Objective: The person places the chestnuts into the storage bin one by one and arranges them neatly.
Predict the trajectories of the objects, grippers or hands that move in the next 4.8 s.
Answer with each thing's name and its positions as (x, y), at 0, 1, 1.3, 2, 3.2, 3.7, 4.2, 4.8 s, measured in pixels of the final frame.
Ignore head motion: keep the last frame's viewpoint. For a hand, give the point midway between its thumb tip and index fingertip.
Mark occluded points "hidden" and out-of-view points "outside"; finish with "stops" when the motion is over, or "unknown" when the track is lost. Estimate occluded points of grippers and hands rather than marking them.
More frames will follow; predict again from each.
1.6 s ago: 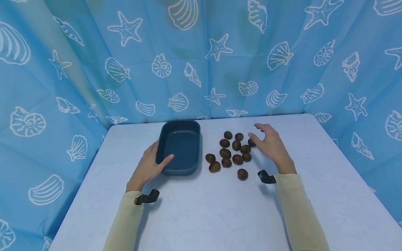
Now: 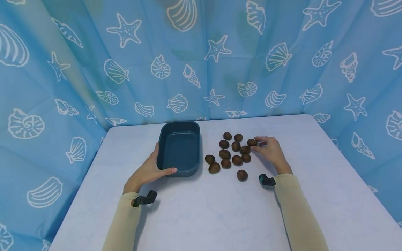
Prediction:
brown chestnut: (252, 143) (253, 141) (252, 138) (243, 137) (205, 137) (183, 144) (171, 153) (168, 162)
right hand: (254, 142) (255, 141) (254, 138) (246, 136) (209, 136) (187, 143) (176, 153) (172, 161)

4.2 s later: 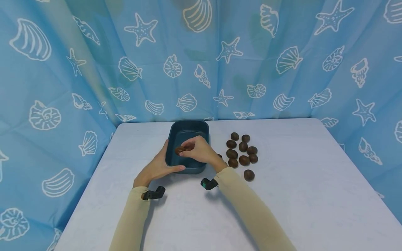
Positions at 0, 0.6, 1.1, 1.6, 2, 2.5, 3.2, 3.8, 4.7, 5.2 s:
brown chestnut: (180, 151) (177, 159) (176, 162) stops
right hand: (184, 150) (180, 158) (180, 161) (182, 157) (202, 141) (244, 132) (258, 144) (256, 149) stops

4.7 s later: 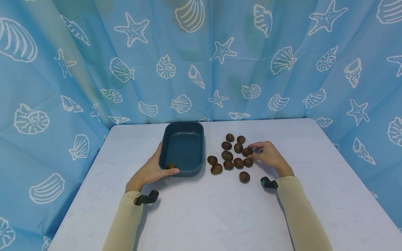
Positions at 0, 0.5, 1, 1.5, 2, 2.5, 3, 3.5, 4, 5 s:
brown chestnut: (247, 151) (248, 150) (245, 147) (231, 146) (212, 145) (194, 150) (185, 156) (183, 160) (183, 163) (183, 165)
right hand: (249, 151) (250, 150) (246, 146) (234, 146) (216, 145) (198, 149) (189, 155) (187, 159) (186, 162) (186, 165)

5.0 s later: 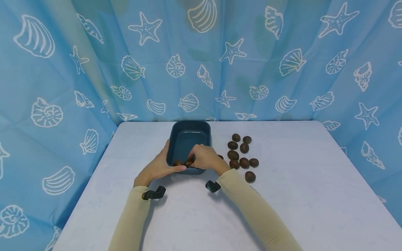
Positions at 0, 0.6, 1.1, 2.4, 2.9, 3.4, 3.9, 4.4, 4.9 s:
brown chestnut: (244, 148) (244, 148) (244, 148) (244, 147) (244, 148) (244, 144) (239, 141) (225, 139) (210, 138)
right hand: (192, 163) (205, 144) (244, 133) (247, 146) (247, 147) (246, 144) (239, 141) (230, 138) (215, 138)

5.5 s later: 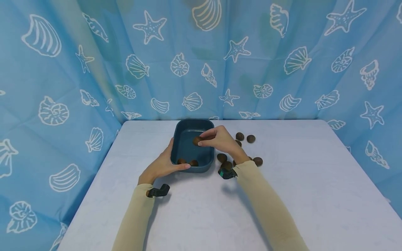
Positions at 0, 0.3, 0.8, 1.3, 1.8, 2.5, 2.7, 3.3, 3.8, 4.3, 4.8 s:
brown chestnut: (198, 141) (191, 144) (184, 148) (183, 153) (183, 157) stops
right hand: (202, 140) (196, 143) (189, 146) (187, 151) (188, 152) (217, 135) (229, 135) (239, 143) (240, 150) stops

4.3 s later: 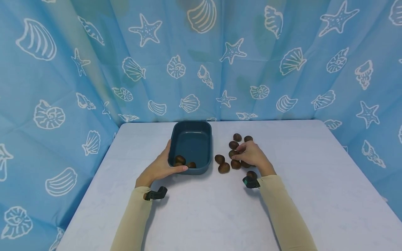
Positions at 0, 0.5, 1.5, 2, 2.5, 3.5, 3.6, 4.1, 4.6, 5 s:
brown chestnut: (233, 154) (233, 153) (217, 145) (203, 146) (194, 149) (191, 157) stops
right hand: (236, 153) (236, 151) (221, 143) (207, 143) (198, 148) (194, 155) (194, 155) (194, 155) (215, 137) (236, 133)

